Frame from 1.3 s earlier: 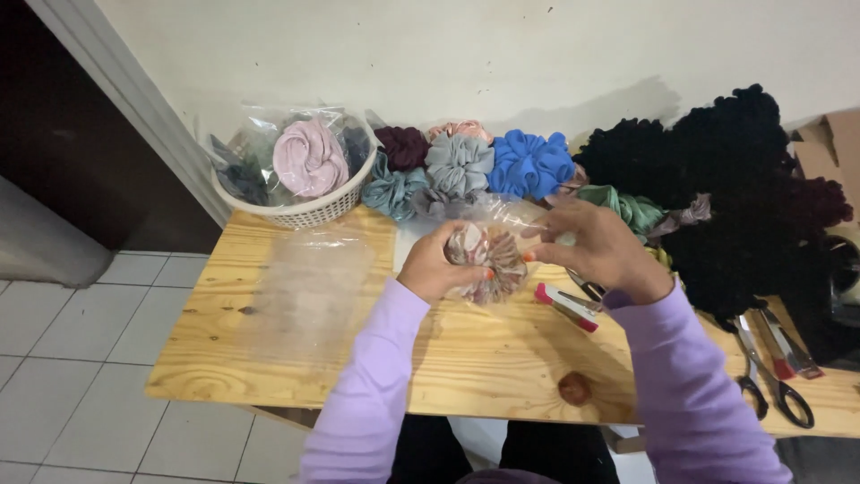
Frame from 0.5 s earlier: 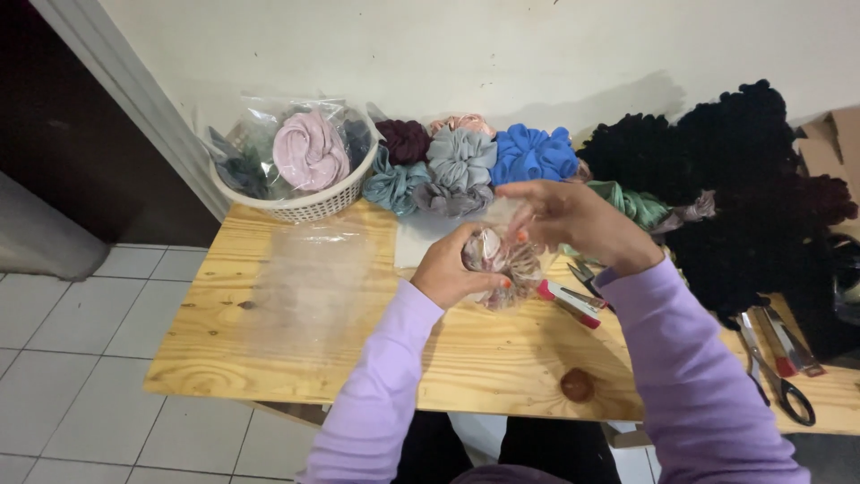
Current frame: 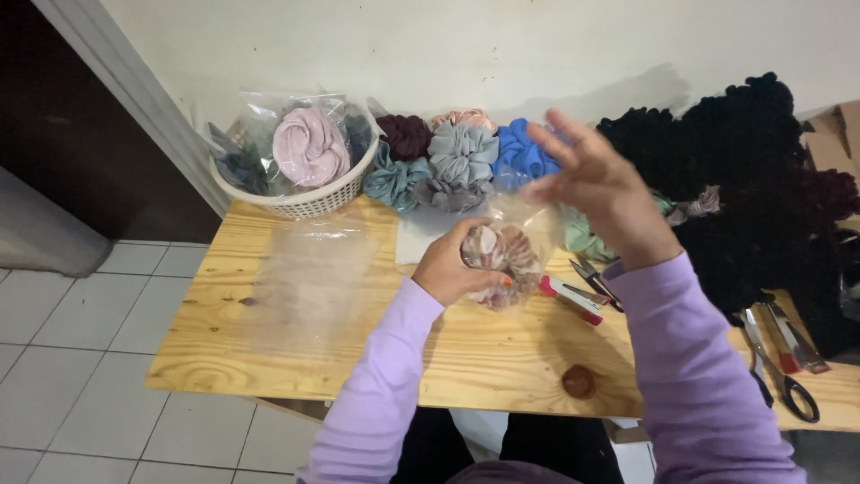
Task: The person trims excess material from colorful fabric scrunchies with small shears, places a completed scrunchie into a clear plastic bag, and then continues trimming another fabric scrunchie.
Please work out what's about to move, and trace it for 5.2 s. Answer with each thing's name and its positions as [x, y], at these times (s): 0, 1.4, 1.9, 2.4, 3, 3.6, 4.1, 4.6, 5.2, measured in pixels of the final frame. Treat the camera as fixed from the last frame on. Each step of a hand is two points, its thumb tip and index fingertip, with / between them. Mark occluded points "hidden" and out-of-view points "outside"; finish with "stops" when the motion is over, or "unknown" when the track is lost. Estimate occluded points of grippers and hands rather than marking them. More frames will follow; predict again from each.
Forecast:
floral patterned scrunchie: [501, 263] [501, 270] [507, 277] [528, 285] [516, 290] [508, 284] [504, 288] [501, 285] [492, 281]
clear plastic bag: [508, 245] [508, 237] [511, 250] [530, 257] [515, 267] [505, 267] [503, 272] [500, 269] [492, 268]
left hand: [510, 286]/[490, 221] [490, 241]/[487, 218] [485, 214]/[487, 210] [487, 211]/[493, 199] [466, 226]/[467, 207] [465, 223]/[472, 218] [463, 228]/[466, 210] [458, 226]/[466, 214] [450, 218]/[461, 210]
right hand: [554, 191]/[548, 110] [539, 221]/[554, 217] [550, 219]/[555, 209] [579, 202]/[578, 199] [555, 215]/[549, 199] [562, 212]/[549, 205] [546, 222]/[545, 206] [548, 218]/[545, 205] [552, 222]/[541, 212]

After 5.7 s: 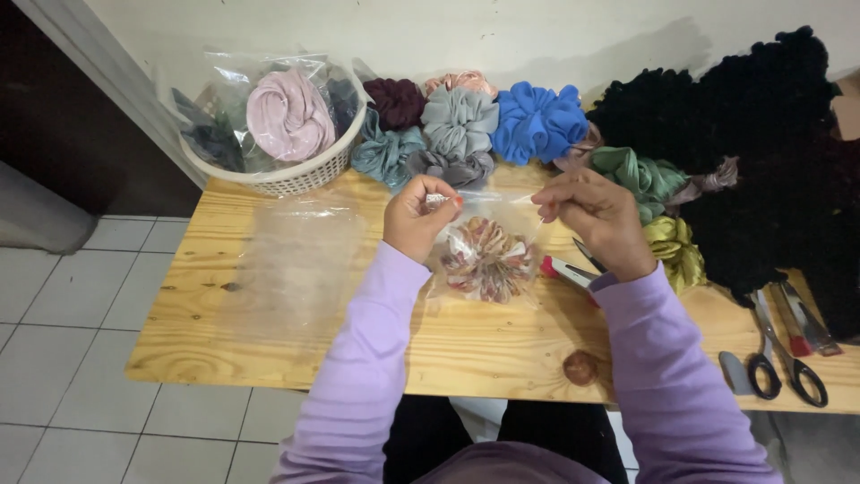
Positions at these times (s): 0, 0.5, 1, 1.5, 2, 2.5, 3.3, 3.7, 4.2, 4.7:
pink and white stapler: [568, 274] [568, 274] [568, 274] [561, 270] [623, 218] [532, 165] [520, 166] [512, 165] [515, 161] [608, 148]
left hand: [458, 203]/[454, 192] [466, 211]/[464, 198] [489, 214]/[488, 202] [480, 210]/[478, 202] [483, 208]/[481, 206] [491, 220]/[491, 210] [495, 220]/[494, 211] [496, 219]/[495, 213] [503, 225]/[501, 218] [484, 209]/[480, 198]
right hand: [555, 204]/[540, 196] [510, 208]/[511, 197] [510, 218]/[505, 210] [556, 284]/[565, 262] [623, 198]/[614, 198] [522, 155]/[524, 142] [519, 140]/[520, 180] [501, 146]/[514, 184] [499, 144]/[515, 184] [582, 130]/[597, 151]

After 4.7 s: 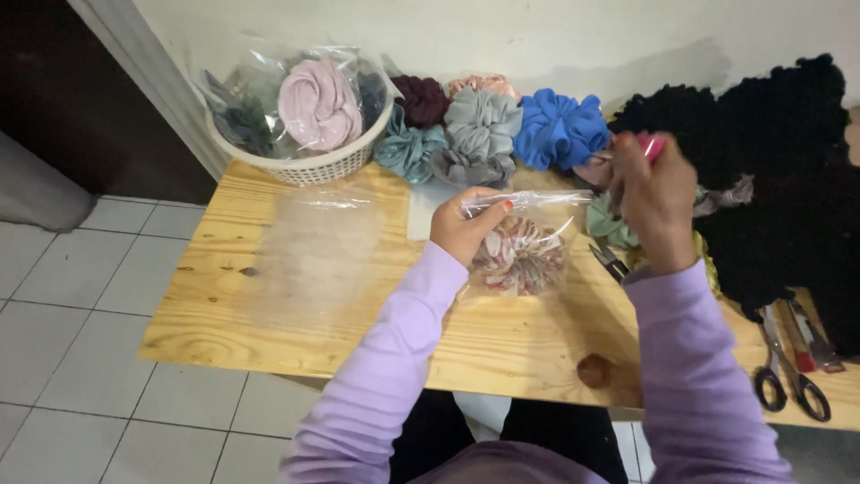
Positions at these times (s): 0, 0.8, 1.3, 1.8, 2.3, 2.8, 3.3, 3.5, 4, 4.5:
floral patterned scrunchie: [520, 257] [501, 244] [505, 182] outside [312, 38] [318, 44] [304, 44] stops
clear plastic bag: [521, 245] [502, 228] [510, 170] outside [315, 36] [321, 42] [308, 41] stops
pink and white stapler: [642, 156] [582, 214] [555, 240] stops
left hand: [509, 210]/[505, 199] [477, 183]/[481, 169] [493, 193]/[469, 156] outside [309, 41]/[303, 22] [340, 45]/[298, 2] [412, 51]/outside [429, 169]/[411, 104] [441, 290]/[438, 270] [421, 284]/[423, 267]
right hand: [615, 138]/[625, 160] [534, 252]/[532, 232] [563, 217]/[559, 186] [549, 238]/[543, 225] [542, 250]/[537, 235] [542, 248]/[538, 234] [551, 238]/[550, 223] [550, 237]/[546, 225] [539, 227]/[537, 204] [510, 124]/[507, 80]

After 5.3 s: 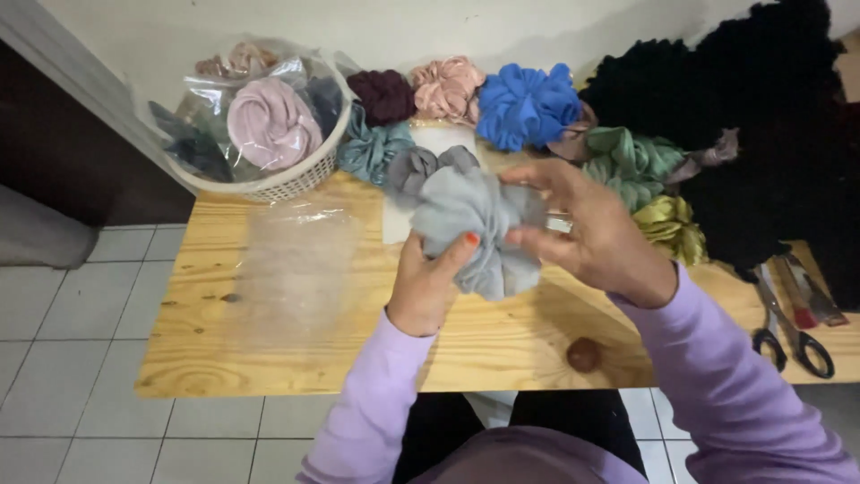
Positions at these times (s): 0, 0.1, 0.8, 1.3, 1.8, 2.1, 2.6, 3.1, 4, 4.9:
light grey-blue scrunchie: [478, 231] [504, 241] [536, 411] outside [444, 164] [459, 174] [475, 166] [473, 168] [471, 170] [480, 176]
small black thread snips: hidden hidden [591, 234] [605, 244] [568, 154] [535, 151] [515, 199] [533, 186] [524, 192] [532, 184]
left hand: [477, 238]/[451, 200] [503, 242]/[489, 212] [503, 436]/[523, 394] outside [490, 173]/[472, 147] [472, 173]/[468, 171] [490, 199]/[473, 185] [485, 179]/[482, 179] [484, 188]/[476, 177] [481, 202]/[488, 181]
right hand: [509, 236]/[510, 172] [510, 268]/[512, 175] [593, 261]/[600, 228] [620, 247]/[625, 256] [578, 142]/[565, 149] [546, 148]/[531, 151] [495, 206]/[484, 180] [516, 200]/[511, 164] [509, 197]/[510, 182] [518, 188]/[510, 163]

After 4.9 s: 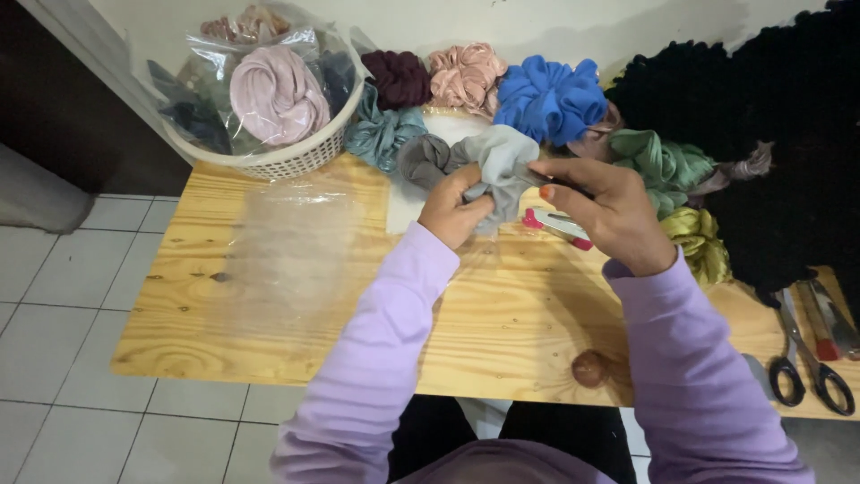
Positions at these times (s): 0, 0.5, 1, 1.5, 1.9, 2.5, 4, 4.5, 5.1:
small black thread snips: [558, 181] [568, 180] [544, 214] [551, 193] [552, 182] [550, 201] [539, 203] [546, 187] [546, 190]
left hand: [497, 199]/[505, 177] [503, 202]/[504, 193] [506, 183]/[504, 181] [505, 196]/[497, 188] [488, 196]/[492, 186] [487, 176]/[501, 171] [497, 185]/[499, 181] [489, 190]/[494, 188] [497, 193]/[498, 184]
right hand: [542, 185]/[535, 157] [544, 187]/[540, 157] [523, 227]/[511, 204] [532, 198]/[527, 180] [542, 186]/[540, 168] [523, 215]/[514, 191] [519, 210]/[505, 183] [534, 192]/[528, 174] [527, 196]/[520, 171]

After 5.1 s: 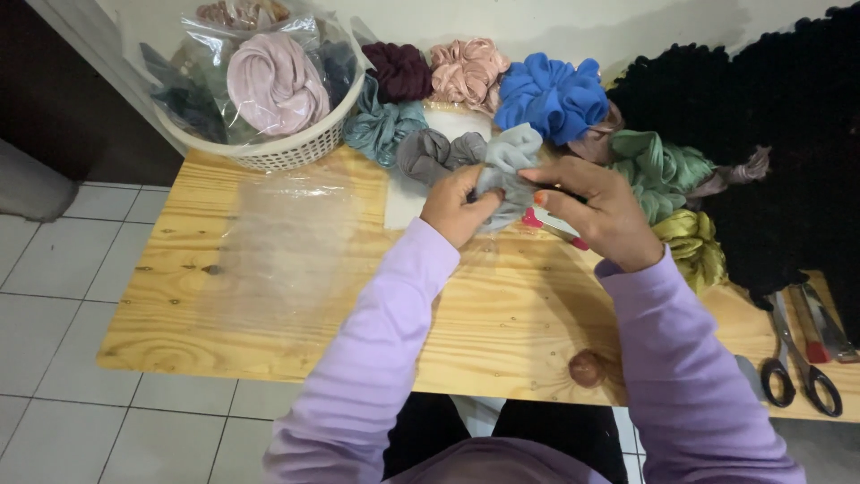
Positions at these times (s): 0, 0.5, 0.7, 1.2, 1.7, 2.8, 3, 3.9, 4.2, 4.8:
light grey-blue scrunchie: [508, 172] [504, 177] [504, 176] [508, 177] [511, 180] [501, 167] [503, 168] [499, 161] [502, 161] [496, 158]
small black thread snips: [551, 188] [550, 208] [551, 186] [555, 184] [558, 191] [546, 192] [548, 193] [546, 187] [548, 193] [544, 174]
left hand: [499, 190]/[500, 182] [500, 183]/[503, 169] [492, 191]/[499, 177] [494, 196]/[497, 187] [497, 194]/[506, 176] [510, 185]/[513, 148] [509, 187]/[516, 150] [506, 189]/[505, 166] [510, 192]/[513, 152] [510, 185]/[493, 187]
right hand: [532, 194]/[526, 169] [531, 219]/[518, 196] [543, 195]/[533, 169] [542, 191]/[535, 172] [534, 198]/[525, 171] [527, 199]/[522, 176] [529, 197]/[522, 179] [540, 194]/[531, 177] [533, 191]/[529, 178] [550, 181]/[545, 164]

